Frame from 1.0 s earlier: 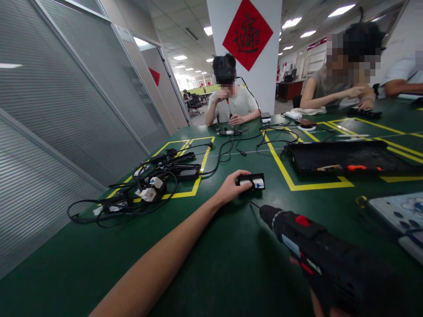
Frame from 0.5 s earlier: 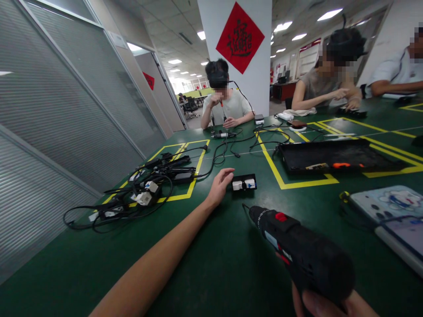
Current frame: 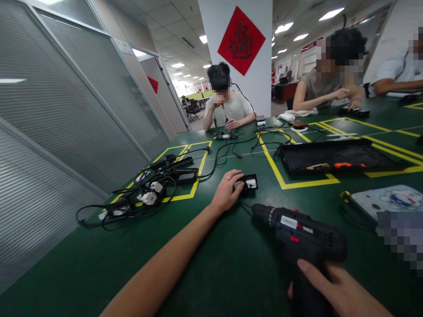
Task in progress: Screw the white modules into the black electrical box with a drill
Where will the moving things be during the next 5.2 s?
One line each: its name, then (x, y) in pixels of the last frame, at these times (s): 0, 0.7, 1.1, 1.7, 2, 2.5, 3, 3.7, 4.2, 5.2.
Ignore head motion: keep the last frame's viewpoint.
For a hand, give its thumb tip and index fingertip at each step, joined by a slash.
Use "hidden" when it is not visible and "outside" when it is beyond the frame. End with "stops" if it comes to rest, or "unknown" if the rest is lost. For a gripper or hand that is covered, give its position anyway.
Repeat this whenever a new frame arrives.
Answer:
black cordless drill: (305, 245) (292, 247) (291, 243) stops
small black retaining clip: (245, 184) (245, 184) (245, 184) (245, 184) hidden hidden hidden hidden hidden (158, 224)
left hand: (243, 184)/(246, 176) (223, 171)/(236, 170) (214, 167)/(230, 169) (247, 189)/(249, 177) (244, 191)/(251, 181) (243, 189)/(247, 182) (243, 189)/(247, 181) (244, 188)/(247, 181) (246, 188)/(247, 180) (159, 221)/(163, 218)
right hand: (298, 267)/(297, 279) (284, 232)/(299, 236) (255, 173)/(258, 170) (251, 189)/(249, 173) (252, 188)/(247, 180) stops

